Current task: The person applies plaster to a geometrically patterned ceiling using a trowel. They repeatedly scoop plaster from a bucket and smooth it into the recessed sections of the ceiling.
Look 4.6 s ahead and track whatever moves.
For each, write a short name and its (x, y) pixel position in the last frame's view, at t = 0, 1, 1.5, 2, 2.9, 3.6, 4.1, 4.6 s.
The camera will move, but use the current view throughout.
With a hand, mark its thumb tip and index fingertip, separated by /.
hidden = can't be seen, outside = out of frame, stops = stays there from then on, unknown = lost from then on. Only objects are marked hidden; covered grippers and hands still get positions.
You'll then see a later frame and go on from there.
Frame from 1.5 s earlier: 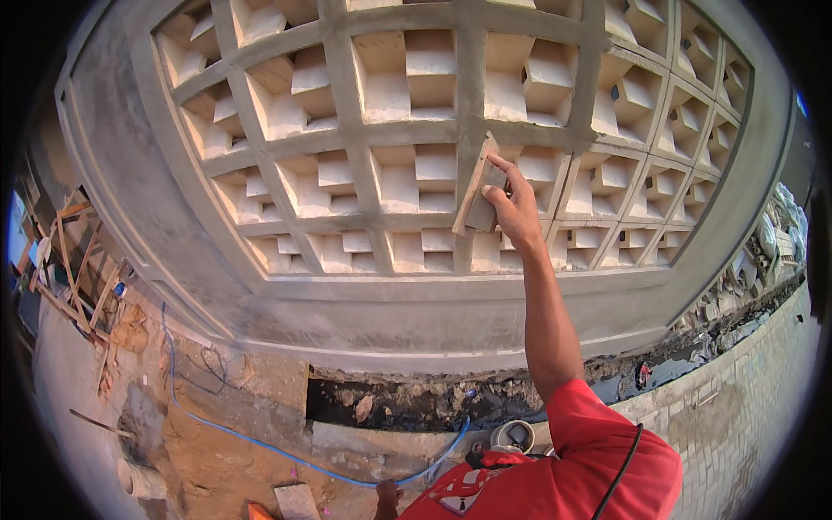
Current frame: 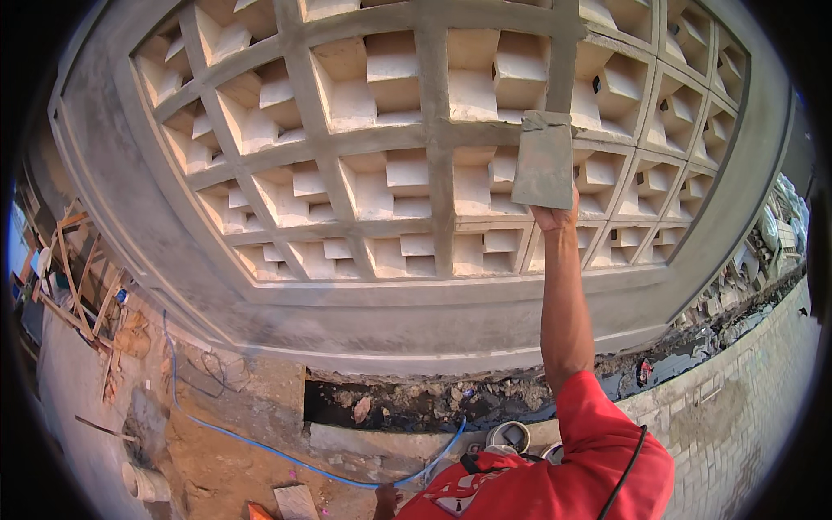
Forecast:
rectangular steel plastering trowel: (543, 161) (529, 162) (499, 168) (462, 161) (580, 286) (534, 461) (502, 452) (522, 448)
left hand: (396, 484)/(397, 482) (401, 493)/(396, 488) (396, 482)/(397, 483) (397, 479)/(397, 479) (391, 466)/(390, 465) (439, 504)/(435, 503) (457, 514)/(449, 515) (460, 518)/(454, 515)
right hand: (558, 166)/(546, 149) (546, 159)/(532, 143) (519, 162)/(514, 144) (485, 153)/(478, 137) (593, 283)/(582, 271) (542, 457)/(535, 457) (509, 447)/(505, 449) (530, 447)/(524, 447)

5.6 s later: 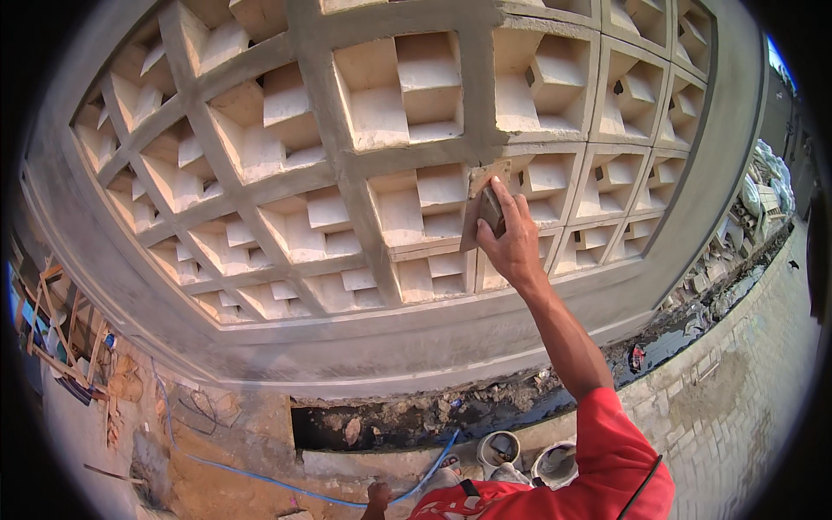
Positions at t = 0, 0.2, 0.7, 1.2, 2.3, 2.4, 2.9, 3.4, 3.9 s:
rectangular steel plastering trowel: (485, 205) (476, 202) (475, 228) (482, 229) (485, 220) (489, 187) (490, 164) (487, 157) (490, 141)
left hand: (394, 495)/(390, 493) (384, 475)/(382, 475) (392, 480)/(391, 479) (384, 461)/(383, 460) (387, 463)/(385, 462) (385, 464)/(385, 463) (384, 462)/(384, 463) (382, 460)/(382, 460) (389, 458)/(389, 459)
right hand: (484, 229)/(497, 181) (476, 221)/(483, 176) (477, 246)/(481, 203) (483, 244)/(486, 205) (488, 229)/(490, 188) (492, 203)/(495, 160) (488, 184)/(494, 141) (488, 173)/(493, 129) (493, 157)/(495, 114)

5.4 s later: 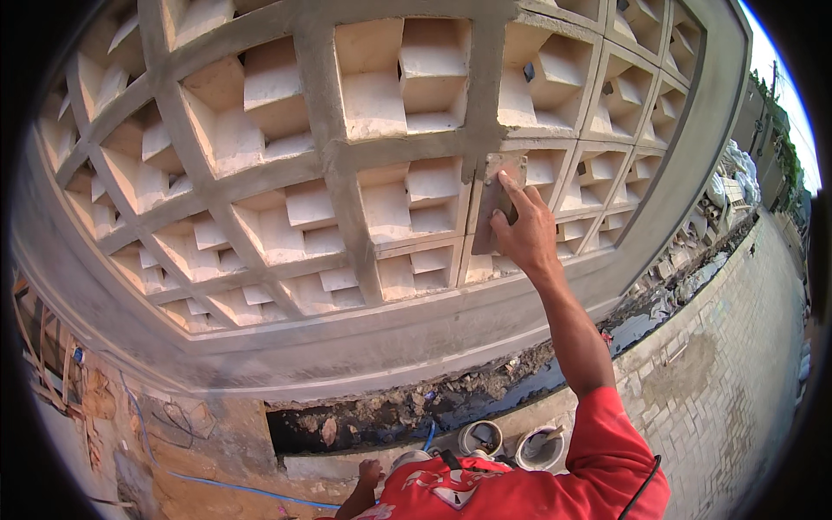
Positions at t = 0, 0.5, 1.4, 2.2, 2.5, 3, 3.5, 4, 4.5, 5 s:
rectangular steel plastering trowel: (499, 201) (482, 225) (413, 195) (423, 181) (352, 218) (333, 234) (478, 188) (429, 190) (400, 198) (390, 200)
left hand: (378, 460)/(378, 462) (373, 459)/(374, 460) (366, 464)/(366, 465) (368, 477)/(369, 475) (367, 479)/(367, 478) (371, 475)/(371, 474) (378, 460)/(378, 462) (385, 463)/(386, 465) (373, 459)/(374, 462) (374, 465)/(376, 466)
right hand: (498, 214)/(500, 173) (481, 233)/(483, 195) (417, 205)/(435, 170) (420, 186)/(450, 159) (364, 217)/(390, 181) (345, 237)/(358, 192) (477, 205)/(493, 156) (429, 201)/(447, 164) (410, 203)/(431, 170) (399, 205)/(419, 174)

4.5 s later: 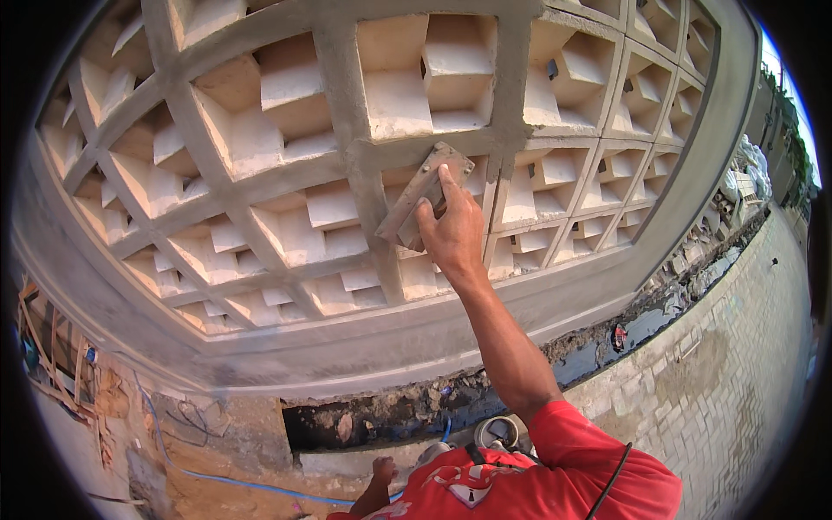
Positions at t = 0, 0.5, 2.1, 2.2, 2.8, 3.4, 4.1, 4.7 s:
rectangular steel plastering trowel: (424, 198) (413, 200) (483, 173) (473, 182) (511, 212) (519, 184) (526, 102) (524, 113)
right hand: (434, 203)/(454, 169) (423, 206)/(442, 173) (487, 177)/(509, 149) (480, 187)/(500, 157) (516, 218)/(512, 181) (524, 194)/(518, 155) (530, 116)/(526, 75) (527, 129)/(524, 89)

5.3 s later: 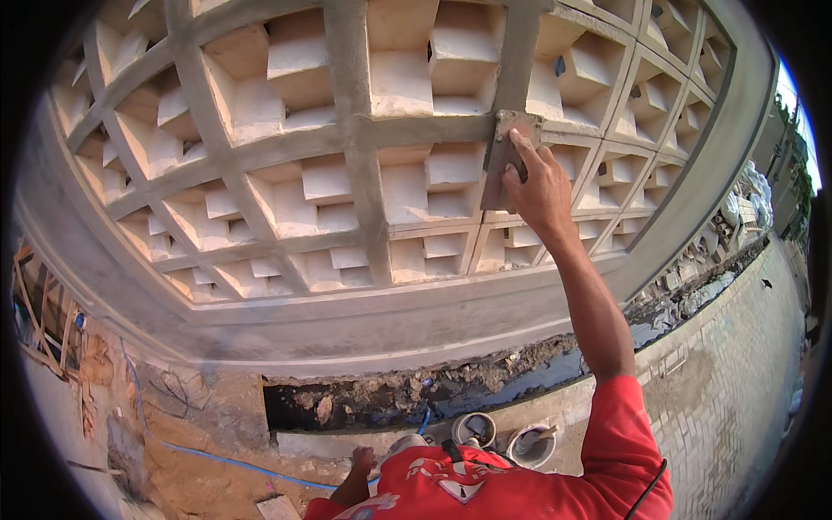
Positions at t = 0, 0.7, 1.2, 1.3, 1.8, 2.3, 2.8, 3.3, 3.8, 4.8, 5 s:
rectangular steel plastering trowel: (510, 160) (381, 170) (373, 165) (349, 190) (347, 187) (370, 216) (390, 188) (450, 163) (510, 147) (466, 125) (533, 141)
left hand: (372, 447)/(372, 448) (367, 451)/(367, 453) (362, 461)/(360, 461) (366, 470)/(363, 469) (365, 475)/(362, 472) (374, 460)/(374, 461) (388, 458)/(386, 458) (386, 464)/(383, 461) (406, 446)/(408, 450) (400, 457)/(398, 457) (397, 447)/(398, 450)
right hand: (512, 178)/(515, 140) (390, 179)/(419, 150) (381, 173)/(409, 150) (366, 191)/(392, 163) (363, 187)/(389, 159) (383, 222)/(394, 181) (398, 208)/(393, 163) (475, 184)/(438, 156) (524, 172)/(495, 142) (499, 152)/(463, 122) (542, 166)/(511, 134)

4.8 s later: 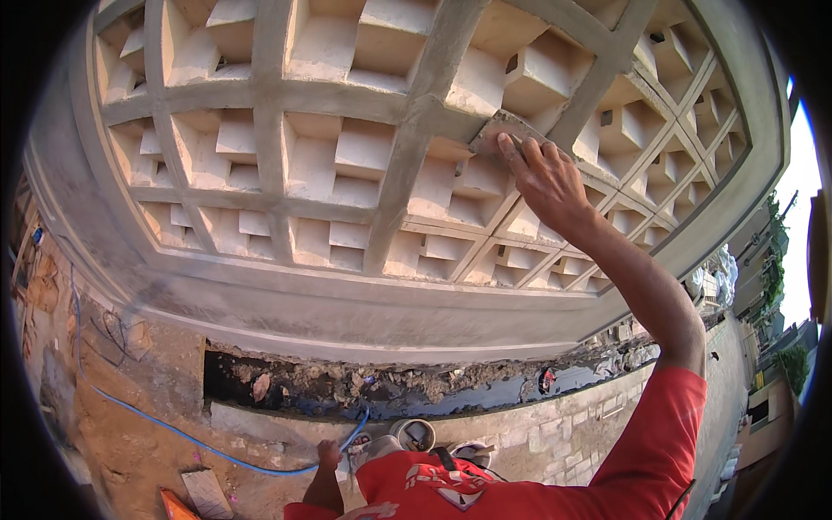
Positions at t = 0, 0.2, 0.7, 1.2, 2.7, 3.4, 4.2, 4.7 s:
rectangular steel plastering trowel: (515, 142) (566, 176) (573, 185) (543, 176) (584, 106) (533, 172) (488, 272) (484, 200)
left hand: (339, 451)/(336, 450) (338, 440)/(339, 443) (326, 436)/(326, 438) (313, 432)/(313, 433) (338, 476)/(339, 475) (344, 488)/(341, 487) (342, 480)/(338, 476) (319, 485)/(318, 485)
right hand: (534, 176)/(514, 139) (565, 200)/(550, 164) (575, 206)/(565, 175) (542, 189)/(551, 156) (583, 117)/(587, 81) (531, 183)/(540, 148) (500, 266)/(502, 231) (505, 198)/(499, 177)

